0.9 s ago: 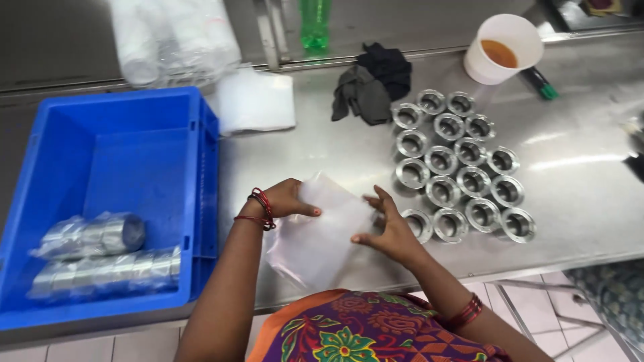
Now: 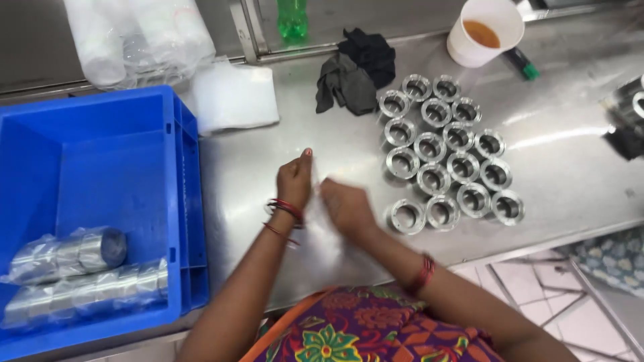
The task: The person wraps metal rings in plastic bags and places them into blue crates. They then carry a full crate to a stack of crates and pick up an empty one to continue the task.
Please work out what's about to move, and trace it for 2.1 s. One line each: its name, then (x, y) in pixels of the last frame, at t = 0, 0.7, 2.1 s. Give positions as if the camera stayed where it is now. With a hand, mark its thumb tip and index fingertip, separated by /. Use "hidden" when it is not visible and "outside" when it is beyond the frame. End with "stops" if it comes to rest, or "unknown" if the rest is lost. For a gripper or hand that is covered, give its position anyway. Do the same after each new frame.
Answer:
stack of clear plastic bags: (318, 216) (282, 233) (282, 233)
metal ring: (406, 216) (400, 222) (344, 205)
left hand: (308, 147)/(311, 173) (334, 251)/(337, 244) (338, 215)/(336, 200)
right hand: (318, 186)/(329, 194) (396, 245)/(402, 201) (349, 218)/(352, 200)

